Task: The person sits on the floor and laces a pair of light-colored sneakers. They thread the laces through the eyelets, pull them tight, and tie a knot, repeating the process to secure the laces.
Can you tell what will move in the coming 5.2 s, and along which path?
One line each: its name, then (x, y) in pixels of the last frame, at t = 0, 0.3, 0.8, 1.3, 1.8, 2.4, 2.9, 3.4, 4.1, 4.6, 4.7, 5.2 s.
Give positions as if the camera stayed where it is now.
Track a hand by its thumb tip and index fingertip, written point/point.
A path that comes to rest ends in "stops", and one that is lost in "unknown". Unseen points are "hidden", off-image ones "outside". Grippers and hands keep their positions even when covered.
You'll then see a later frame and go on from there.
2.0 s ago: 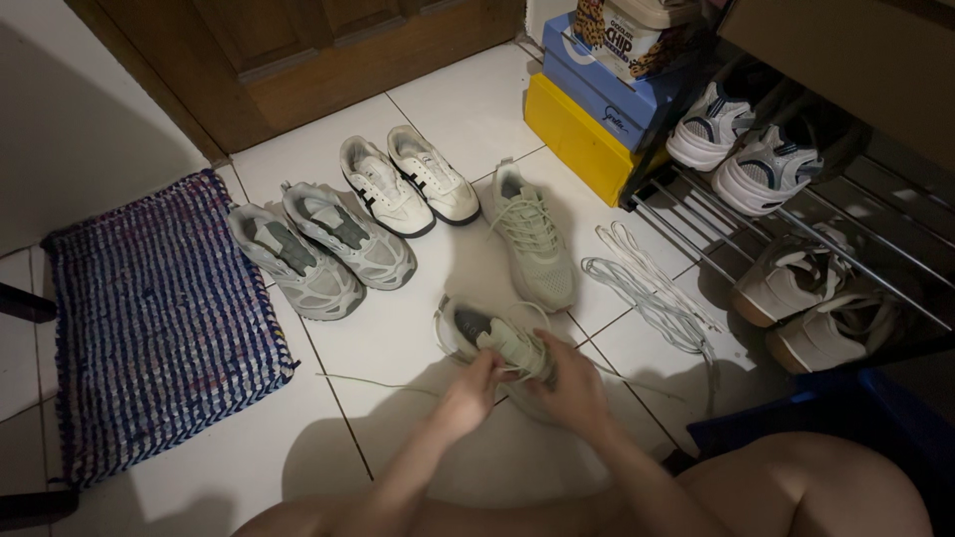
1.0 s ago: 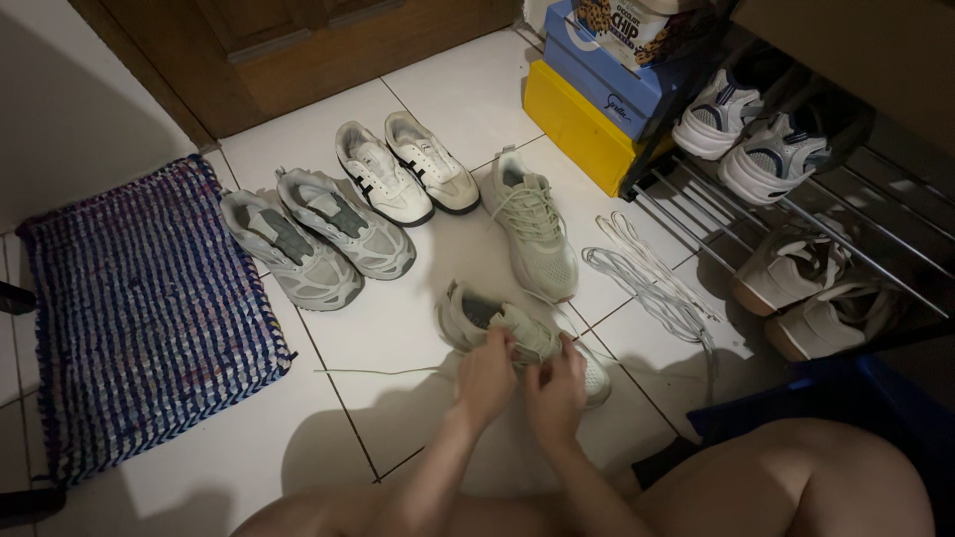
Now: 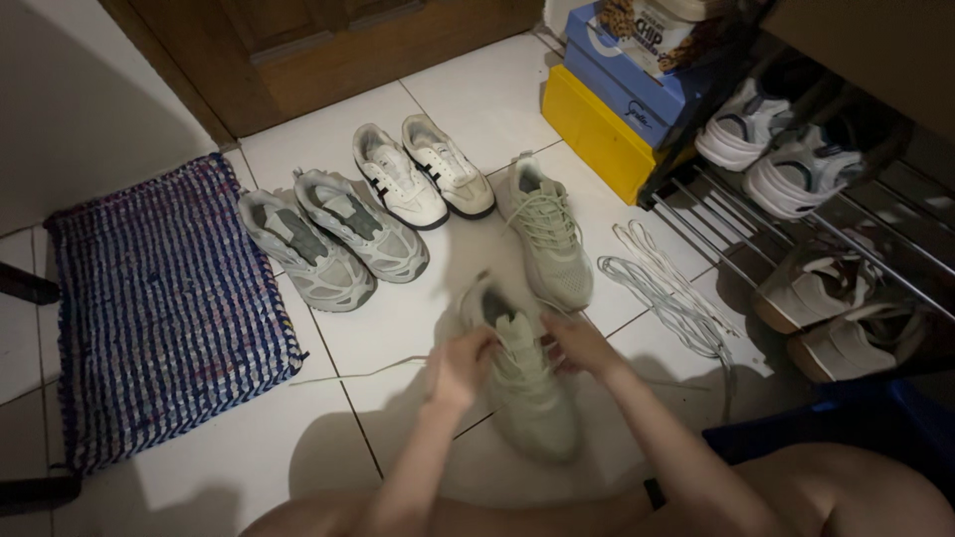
pale green sneaker: (522, 368) (510, 365) (514, 360) (507, 359) (508, 360) (505, 360) (504, 361) (508, 358) stops
left hand: (497, 347)/(495, 339) (485, 341)/(484, 334) (489, 341)/(490, 332) (477, 336)/(478, 329) (482, 338)/(480, 330) (487, 377)/(488, 363) (496, 363)/(492, 354) (518, 388)/(493, 347) (518, 386)/(482, 320) (505, 376)/(482, 327) (482, 360)/(472, 348) (459, 349)/(450, 347)
right hand: (550, 317)/(543, 339) (538, 310)/(528, 314) (547, 306)/(550, 310) (542, 335)/(535, 318) (536, 333)/(535, 333) (532, 356)/(532, 348) (530, 357)/(527, 347) (552, 334)/(545, 323) (541, 299)/(537, 312) (560, 295)/(554, 300) (546, 318)/(564, 312) (523, 406)/(537, 338)

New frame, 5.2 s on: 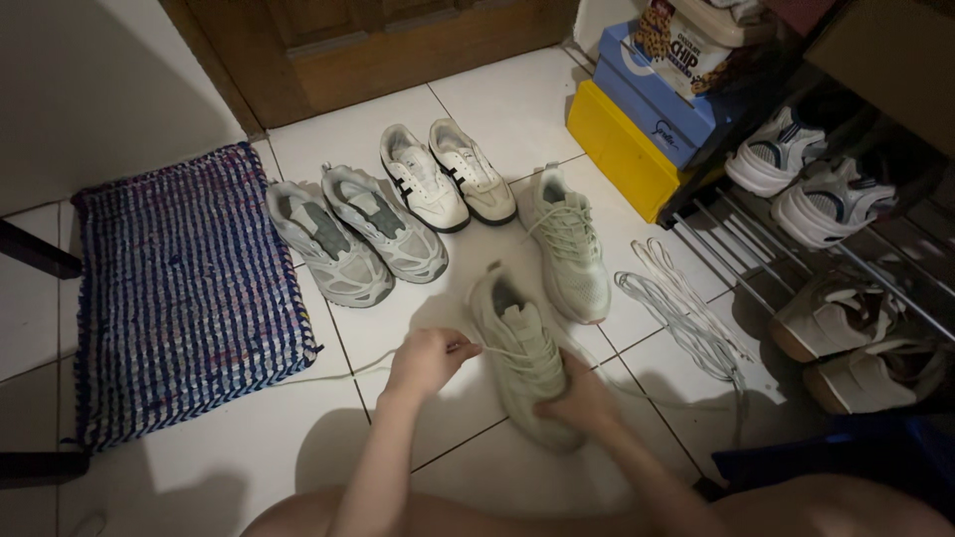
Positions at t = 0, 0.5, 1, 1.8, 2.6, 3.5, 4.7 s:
pale green sneaker: (524, 359) (514, 345) (541, 376) (536, 363) (540, 370) (537, 372) outside
pale green shoelace: (522, 359) (494, 349) (465, 328) (541, 366) (548, 359) (545, 347) hidden
left hand: (478, 350)/(468, 348) (455, 356)/(446, 344) (394, 336)/(407, 344) (493, 360)/(499, 325) (523, 357)/(506, 362) (532, 342)/(518, 348) (921, 461)/(763, 276)
right hand: (535, 412)/(553, 346) (497, 384)/(519, 324) (530, 304)/(514, 301) (577, 359)/(566, 352) (551, 371)/(548, 362) (561, 364)/(552, 352) unknown

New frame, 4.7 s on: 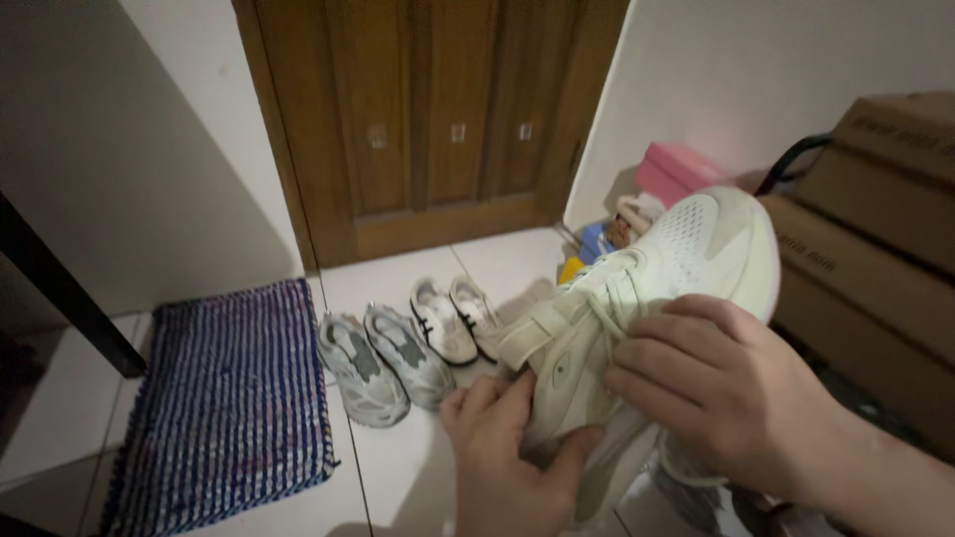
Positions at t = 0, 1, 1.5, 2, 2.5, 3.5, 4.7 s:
pale green sneaker: (627, 331) (646, 274) (642, 295) (622, 315) (528, 336) (491, 448) outside
pale green shoelace: (609, 310) (650, 231) (645, 252) (621, 270) (511, 321) (501, 444) outside
left hand: (595, 441)/(547, 378) (611, 370)/(559, 314) (607, 381)/(569, 322) (586, 400)/(545, 326) (511, 378)/(470, 344) (425, 461)/(445, 435) (461, 471)/(470, 479)
right hand: (663, 415)/(615, 365) (678, 333)/(660, 302) (680, 334)/(641, 321) (638, 380)/(605, 362) (564, 487)/(570, 481) (590, 469)/(584, 443) (526, 468)/(512, 475)

